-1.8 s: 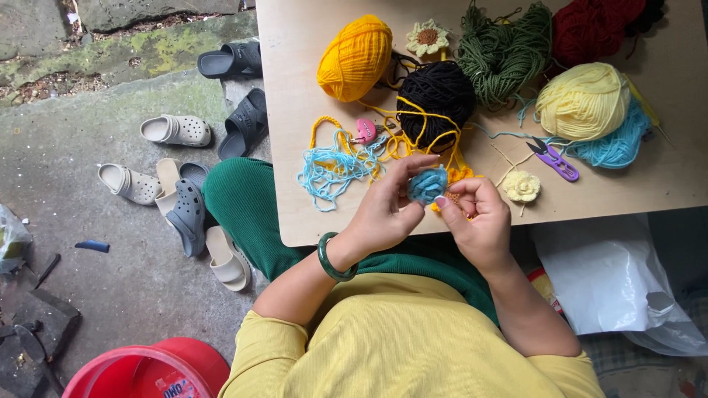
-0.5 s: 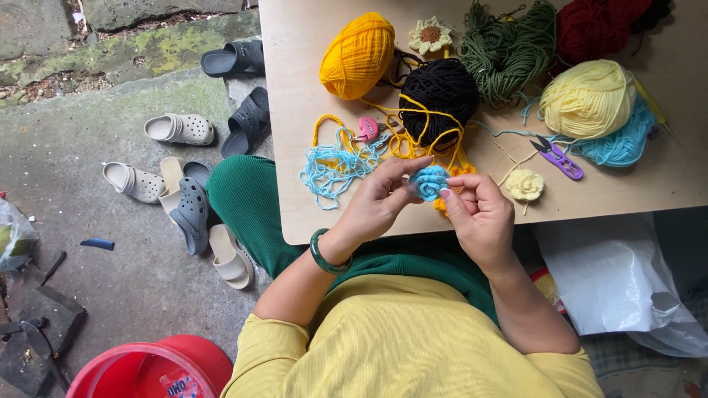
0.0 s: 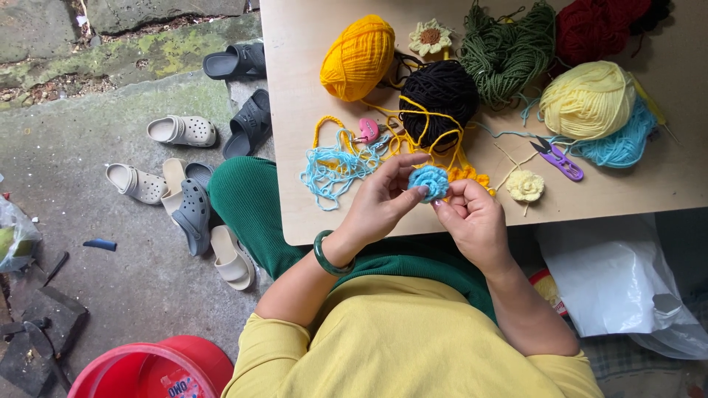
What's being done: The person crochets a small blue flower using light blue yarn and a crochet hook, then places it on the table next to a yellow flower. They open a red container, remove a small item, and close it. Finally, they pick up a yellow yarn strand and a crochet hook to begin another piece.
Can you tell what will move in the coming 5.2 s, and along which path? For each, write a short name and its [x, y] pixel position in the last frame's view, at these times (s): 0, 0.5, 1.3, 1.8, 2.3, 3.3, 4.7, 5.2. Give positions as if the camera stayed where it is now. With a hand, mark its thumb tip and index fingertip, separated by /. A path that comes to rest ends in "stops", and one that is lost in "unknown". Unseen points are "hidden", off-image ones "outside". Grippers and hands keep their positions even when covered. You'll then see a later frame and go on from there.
light blue crocheted flower: [428, 184] [434, 185] [434, 182] [429, 193] [431, 196] [445, 196] [442, 150] [283, 100]
pale yellow crocheted rose: [525, 186] [525, 186] [525, 186] [525, 186] [525, 186] [525, 186] [525, 170] [318, 100]
left hand: [431, 190]/[429, 152] [431, 187]/[429, 157] [429, 199]/[421, 166] [438, 210]/[424, 169] [442, 212]/[435, 175] [440, 204]/[443, 155] [452, 164]/[457, 124] [292, 109]/[288, 83]
right hand: [434, 202]/[437, 196] [429, 204]/[437, 195] [438, 202]/[450, 195] [451, 196]/[449, 192] [461, 179]/[460, 178] [445, 208]/[451, 191] [500, 185]/[545, 160] [326, 123]/[330, 84]

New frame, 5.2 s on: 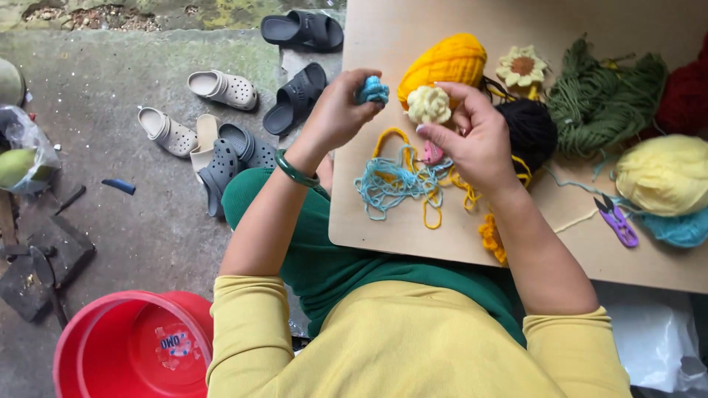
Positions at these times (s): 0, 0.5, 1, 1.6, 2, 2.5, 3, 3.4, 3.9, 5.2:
light blue crocheted flower: [372, 92] [368, 96] [424, 178] [457, 186] [462, 204] [469, 199] [469, 199] [464, 198] [463, 202] [475, 171]
pale yellow crocheted rose: [428, 105] [409, 115] [460, 188] [505, 211] [500, 209] [511, 173] stops
orange crocheted sunflower: [492, 238] [492, 238] [492, 238] [569, 188] [587, 168] stops
light wooden lap table: [548, 149] [548, 149] [548, 149] [548, 149] [548, 149] [548, 149] [548, 149] [548, 149] [548, 149] [570, 132]
left hand: [380, 104]/[381, 75] [371, 105]/[369, 87] [421, 194]/[430, 160] [453, 197]/[463, 168] [455, 212]/[464, 192] [471, 223]/[495, 206] [439, 201]/[456, 168] [439, 204]/[440, 202] [453, 201]/[453, 189] [351, 220]/[363, 223]
right hand: [421, 127]/[436, 89] [405, 130]/[417, 107] [452, 205]/[470, 172] [496, 228]/[516, 202] [490, 225]/[514, 192] [532, 248]/[553, 229] [512, 246]/[519, 233] [467, 212]/[467, 204] [471, 214]/[475, 205] [660, 255]/[638, 255]

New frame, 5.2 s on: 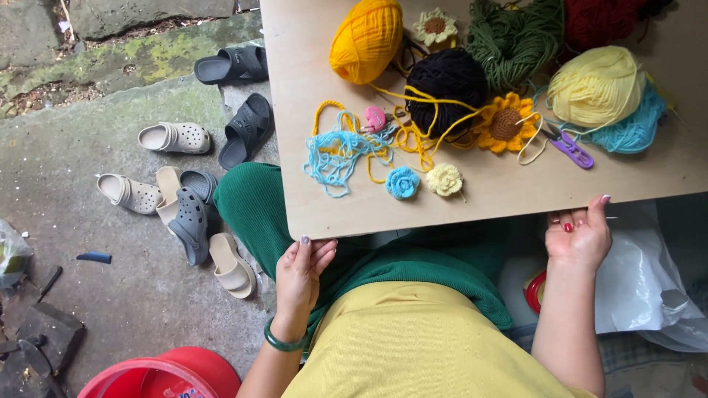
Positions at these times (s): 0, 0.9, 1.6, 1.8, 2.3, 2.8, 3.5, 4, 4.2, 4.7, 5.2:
light blue yarn skein: [631, 127] [631, 127] [631, 127] [631, 127] [631, 127] [631, 127] [631, 127] [631, 127] [631, 127] [631, 127] [628, 100]
thin metal yarn needle: [610, 218] [604, 189] [597, 204] [595, 208] [590, 218] [534, 226] [436, 241] hidden hidden hidden hidden
light wooden lap table: [498, 99] [474, 83] [483, 79] [484, 78] stops
left hand: [305, 238]/[320, 237] [274, 224]/[272, 208] [288, 227]/[286, 209] [284, 220]/[283, 204] [340, 210]/[341, 194] [452, 236]/[454, 217] [453, 242]/[450, 239] [417, 220]/[421, 222] [405, 223]/[409, 216] [394, 232]/[395, 219] [387, 234]/[389, 221]
right hand: [604, 193]/[585, 199] [602, 165]/[581, 174] [605, 171]/[572, 170] [603, 168]/[576, 167] [562, 218]/[576, 219] [436, 238]/[436, 239] [440, 251]/[442, 252] [579, 193]/[580, 196] [668, 141]/[664, 136] [660, 91]/[651, 93] [649, 139]/[654, 140]

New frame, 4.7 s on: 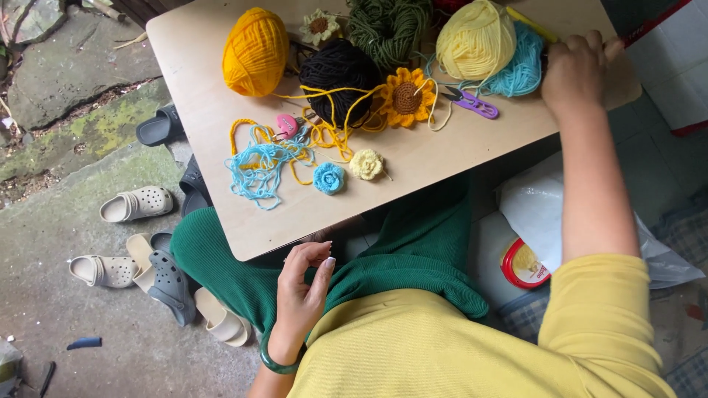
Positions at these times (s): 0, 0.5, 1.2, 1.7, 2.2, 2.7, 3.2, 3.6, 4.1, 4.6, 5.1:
light blue yarn skein: [520, 69] [520, 79] [509, 99] stops
small pink and clear needle case: hidden hidden [586, 135] [343, 208] [347, 215] [349, 219] [351, 220] [348, 222] [345, 218] [377, 213] [464, 226]
left hand: [330, 261]/[329, 247] [324, 265]/[324, 251] [336, 264]/[338, 252] [342, 217]/[352, 194] [344, 227]/[346, 206] [351, 232]/[354, 220] [350, 229]/[354, 227] [350, 229]/[353, 224] [350, 224]/[351, 216] [381, 220]/[382, 212] [441, 245]/[452, 213]
right hand: [560, 56]/[555, 60] [563, 104]/[568, 103] [596, 150]/[599, 150] [353, 240]/[354, 234] [368, 206]/[363, 202] [353, 204]/[354, 202] [354, 210]/[356, 209] [348, 219]/[351, 217] [355, 223]/[342, 219] [383, 233]/[372, 214] [443, 235]/[453, 198]

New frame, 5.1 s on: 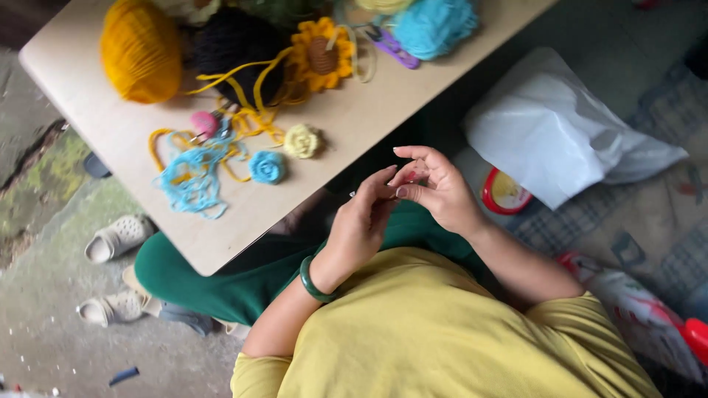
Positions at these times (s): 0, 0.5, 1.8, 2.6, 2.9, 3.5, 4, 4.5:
small pink and clear needle case: [412, 177] [672, 138] [529, 223] [488, 194] [481, 201] [479, 204] [482, 203] [492, 167]
red oval container: [507, 191] [507, 191] [503, 192] [477, 196] [470, 200] [474, 206] [478, 205] [475, 157]
red oval lid with label: [508, 190] [508, 190] [504, 191] [478, 194] [471, 199] [475, 205] [479, 204] [485, 162]
left hand: [392, 203]/[392, 167] [364, 210]/[360, 185] [352, 237]/[345, 216] [353, 239]/[348, 216] [353, 240]/[348, 217] [355, 242]/[349, 217] [349, 245]/[343, 219] [361, 238]/[365, 215]
right hand: [394, 191]/[396, 150] [696, 138]/outside [525, 210]/[526, 215] [492, 180]/[492, 180] [480, 188]/[478, 186] [483, 197]/[482, 196] [479, 195]/[481, 190] [502, 151]/[504, 150]

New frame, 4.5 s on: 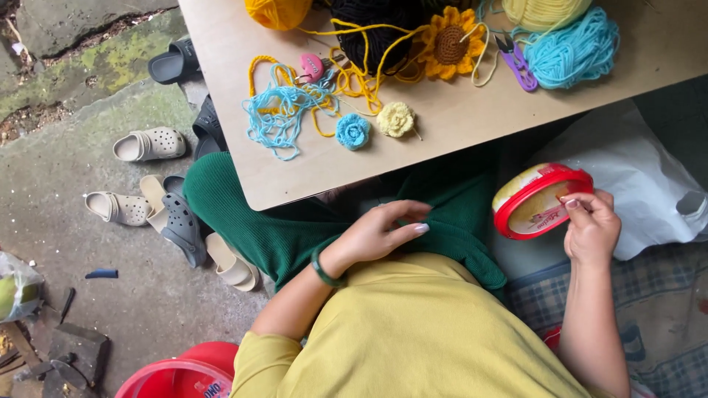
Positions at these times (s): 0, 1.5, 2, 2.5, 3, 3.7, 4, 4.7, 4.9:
small pink and clear needle case: [552, 211] [445, 230] [450, 242] [462, 239] [446, 241] [424, 243] [409, 221] [430, 195] [453, 209]
red oval container: [535, 196] [394, 252] [397, 259] [410, 245] [401, 235] [400, 234] [385, 215] [407, 185] [427, 194]
red oval lid with label: [543, 205] [405, 256] [407, 264] [401, 272] [404, 286] [384, 281] [389, 283] [437, 279] [409, 262]
left hand: [424, 230]/[430, 211] [421, 188]/[453, 189] [413, 209]/[442, 184] [402, 207]/[433, 179] [382, 195]/[416, 170] [387, 181]/[421, 170] [366, 177]/[407, 152] [384, 155]/[417, 151] [409, 161]/[431, 163]
right hand: [568, 200]/[571, 199] [465, 233]/[456, 223] [472, 248]/[466, 236] [496, 241]/[489, 234] [503, 207]/[494, 204] [436, 220]/[425, 194] [484, 274]/[482, 247] [561, 268]/[548, 237] [443, 183]/[450, 164]

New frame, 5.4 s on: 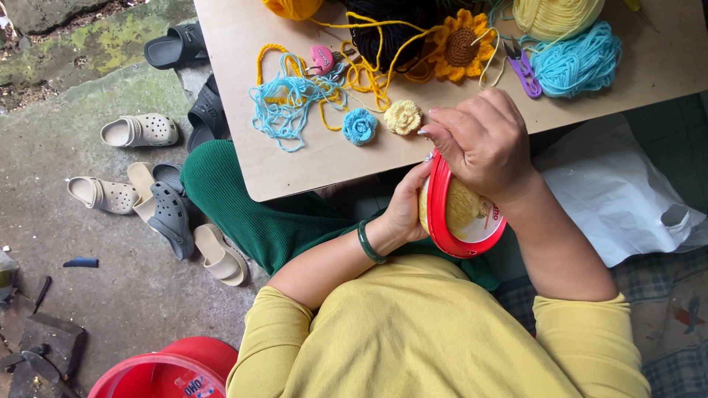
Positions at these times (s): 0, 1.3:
red oval container: [456, 207] [516, 235]
red oval lid with label: [468, 207] [519, 233]
left hand: [436, 154]/[456, 168] [515, 202]/[500, 180]
right hand: [425, 129]/[432, 113] [527, 228]/[531, 216]

